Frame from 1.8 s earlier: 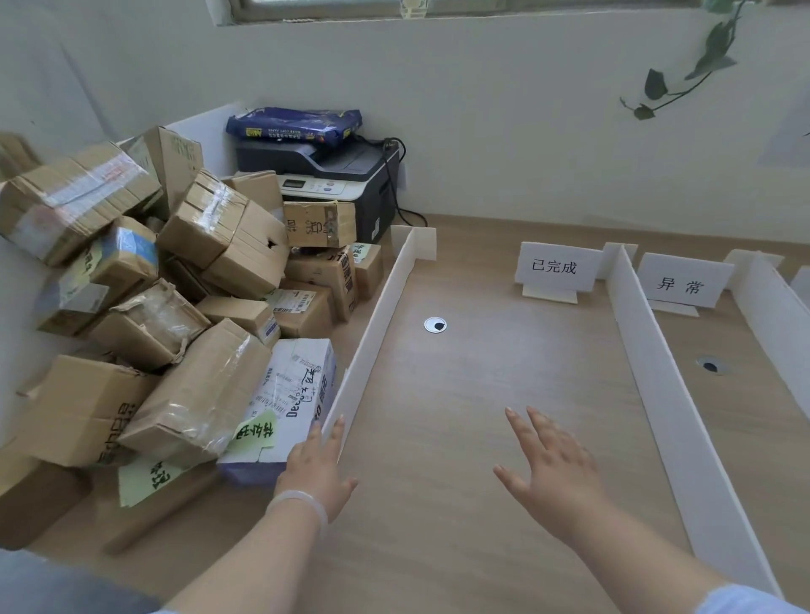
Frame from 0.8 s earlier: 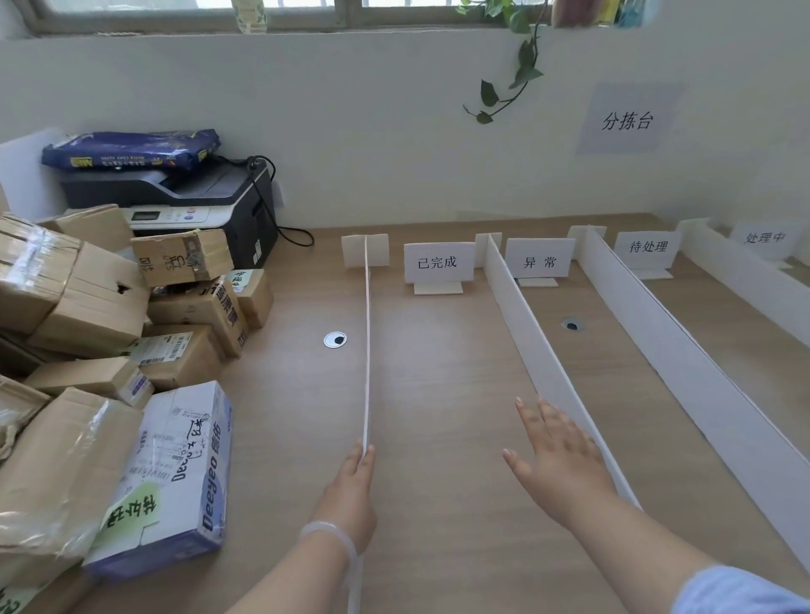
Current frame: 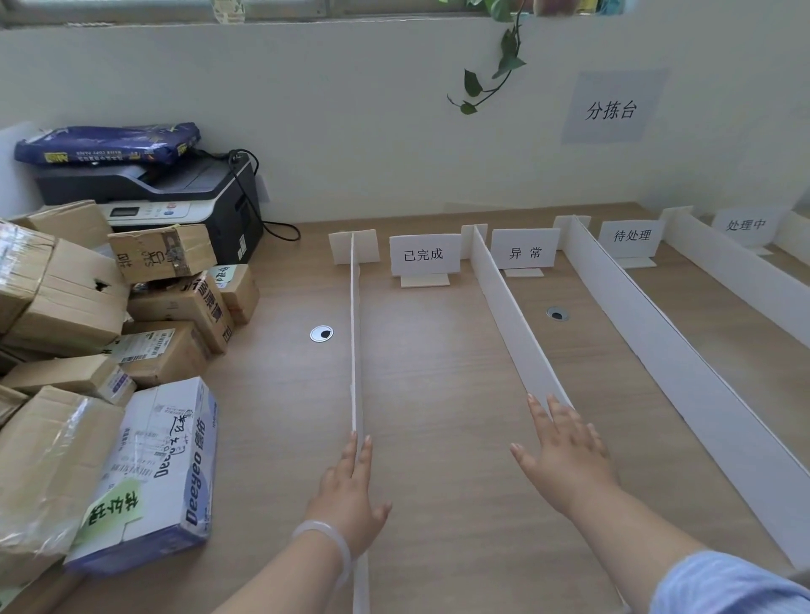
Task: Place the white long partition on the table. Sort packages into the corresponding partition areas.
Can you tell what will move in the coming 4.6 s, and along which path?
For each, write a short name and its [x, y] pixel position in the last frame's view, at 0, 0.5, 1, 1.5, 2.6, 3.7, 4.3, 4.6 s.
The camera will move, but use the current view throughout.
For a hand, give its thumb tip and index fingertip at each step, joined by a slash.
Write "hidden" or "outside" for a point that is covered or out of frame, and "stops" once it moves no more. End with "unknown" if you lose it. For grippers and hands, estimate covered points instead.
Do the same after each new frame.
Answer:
long white partition: [356, 380] [317, 289] stops
left hand: [390, 492]/[364, 429] [399, 474]/[376, 407] [385, 445]/[354, 376] [207, 454]/[115, 377] outside outside outside outside
right hand: [514, 434]/[536, 388] [508, 426]/[530, 375] [447, 442]/[464, 370] [267, 452]/[274, 336] outside outside outside outside

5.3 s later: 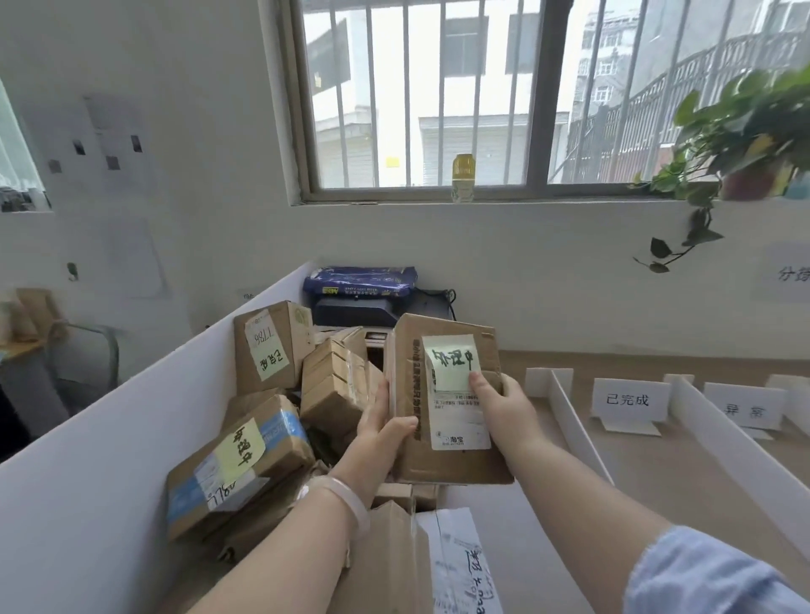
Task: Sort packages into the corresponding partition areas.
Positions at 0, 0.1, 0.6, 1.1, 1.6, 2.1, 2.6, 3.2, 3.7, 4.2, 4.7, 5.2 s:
cardboard box with white tape and green note: [448, 399] [459, 403] [593, 483] outside outside outside outside outside outside outside outside outside
left hand: [422, 422]/[388, 370] [436, 419]/[400, 374] [578, 480]/[530, 422] outside/[779, 459] outside outside outside outside outside outside outside outside
right hand: [472, 373]/[474, 377] [483, 376]/[487, 378] [634, 466]/[656, 457] outside outside outside outside outside outside outside outside outside

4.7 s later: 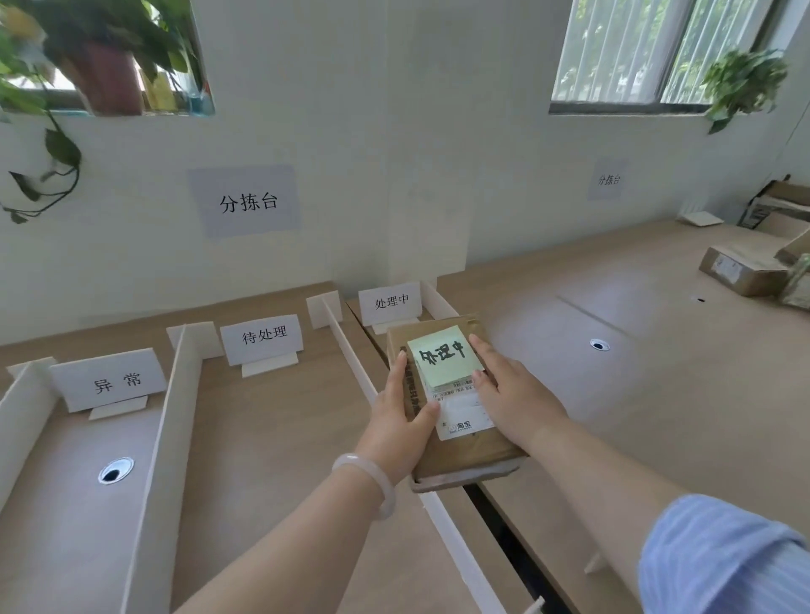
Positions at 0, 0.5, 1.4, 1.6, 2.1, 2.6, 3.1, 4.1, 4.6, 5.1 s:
cardboard box with white tape and green note: [453, 400] [448, 348] [423, 354] [411, 342] [403, 326] [393, 339] hidden hidden hidden hidden
left hand: [435, 396]/[404, 348] [443, 361]/[404, 329] [426, 398]/[394, 354] [413, 378]/[384, 339] [402, 358]/[380, 317] [283, 465]/[253, 394] unknown
right hand: [479, 363]/[474, 329] [454, 332]/[449, 311] [444, 391]/[427, 346] [429, 372]/[415, 332] [416, 355]/[407, 312] [324, 448]/[304, 369] unknown

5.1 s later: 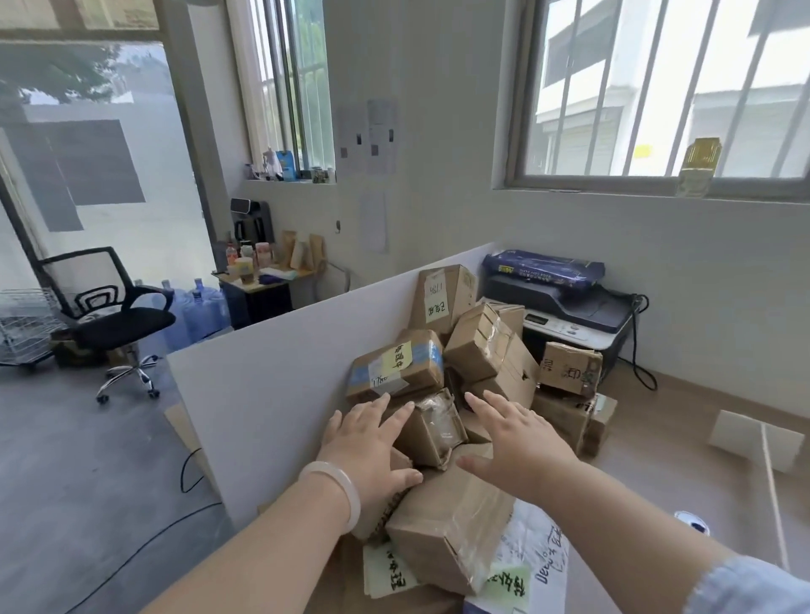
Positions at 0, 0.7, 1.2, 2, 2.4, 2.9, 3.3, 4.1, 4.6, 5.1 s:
cardboard box with blue tape and yellow note: [396, 366] [396, 366] [402, 370] [400, 339] [428, 347] [536, 385] [620, 420] outside hidden hidden
left hand: [421, 464]/[410, 394] [390, 384]/[388, 342] [394, 382]/[399, 336] [401, 345]/[386, 304] [428, 360]/[414, 305] [539, 405]/[519, 326] [614, 446]/[606, 347] outside unknown
right hand: [454, 449]/[467, 383] [413, 388]/[444, 360] [394, 378]/[410, 390] [393, 344]/[433, 322] [428, 359]/[456, 314] [551, 411]/[581, 351] [628, 447]/[685, 382] unknown

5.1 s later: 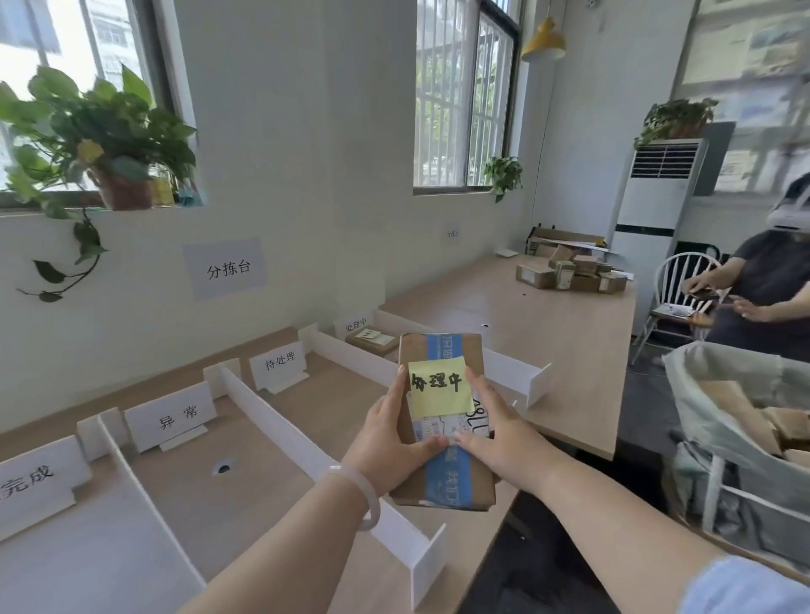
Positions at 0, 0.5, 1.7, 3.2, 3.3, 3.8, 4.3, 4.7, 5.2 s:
cardboard box with blue tape and yellow note: [443, 419] [492, 351] [449, 330] [431, 359] [431, 359] hidden hidden hidden hidden
left hand: [451, 431]/[406, 358] [498, 361]/[458, 319] [453, 335]/[419, 322] [410, 331]/[387, 307] [404, 328]/[380, 300] [362, 431]/[304, 371] outside unknown
right hand: [453, 425]/[466, 360] [495, 361]/[501, 318] [454, 334]/[442, 315] [419, 323]/[400, 301] [414, 319]/[392, 292] [382, 405]/[323, 347] outside unknown

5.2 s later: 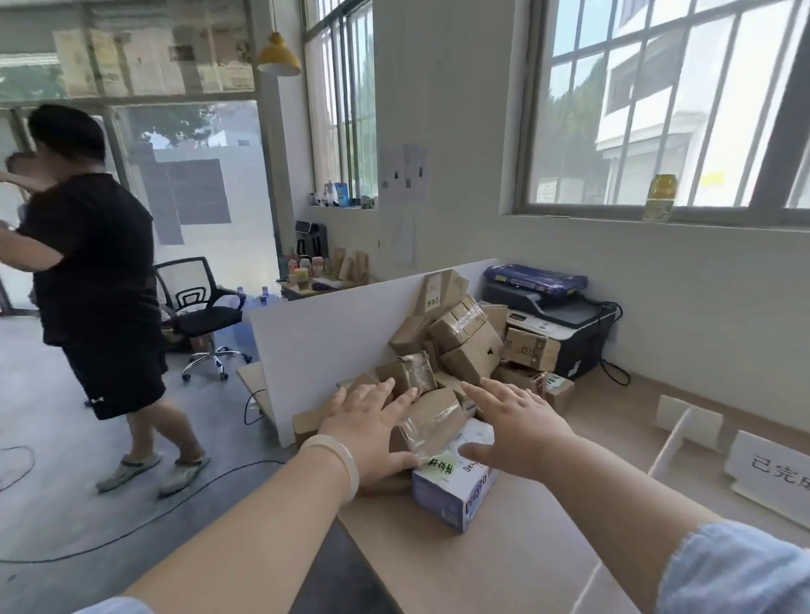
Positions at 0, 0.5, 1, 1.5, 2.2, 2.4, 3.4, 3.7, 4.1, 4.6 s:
worn cardboard box with clear tape and green note: [409, 373] [409, 373] [409, 373] [409, 373] [402, 372] [402, 358] [413, 352] [424, 355] [417, 362] [426, 345]
left hand: [418, 447]/[412, 379] [393, 408]/[395, 365] [364, 387]/[365, 356] [376, 360]/[381, 343] [397, 359]/[399, 351] [396, 349]/[396, 337] [398, 335]/[398, 328] [409, 351]/[408, 327] [403, 343]/[412, 332] [415, 338]/[419, 326]
right hand: [454, 441]/[460, 374] [427, 399]/[441, 359] [399, 385]/[416, 357] [391, 362]/[414, 345] [399, 354]/[425, 348] [398, 349]/[424, 335] [423, 343]/[443, 337] [426, 342]/[454, 330] [424, 345]/[436, 324] [421, 343]/[455, 315]

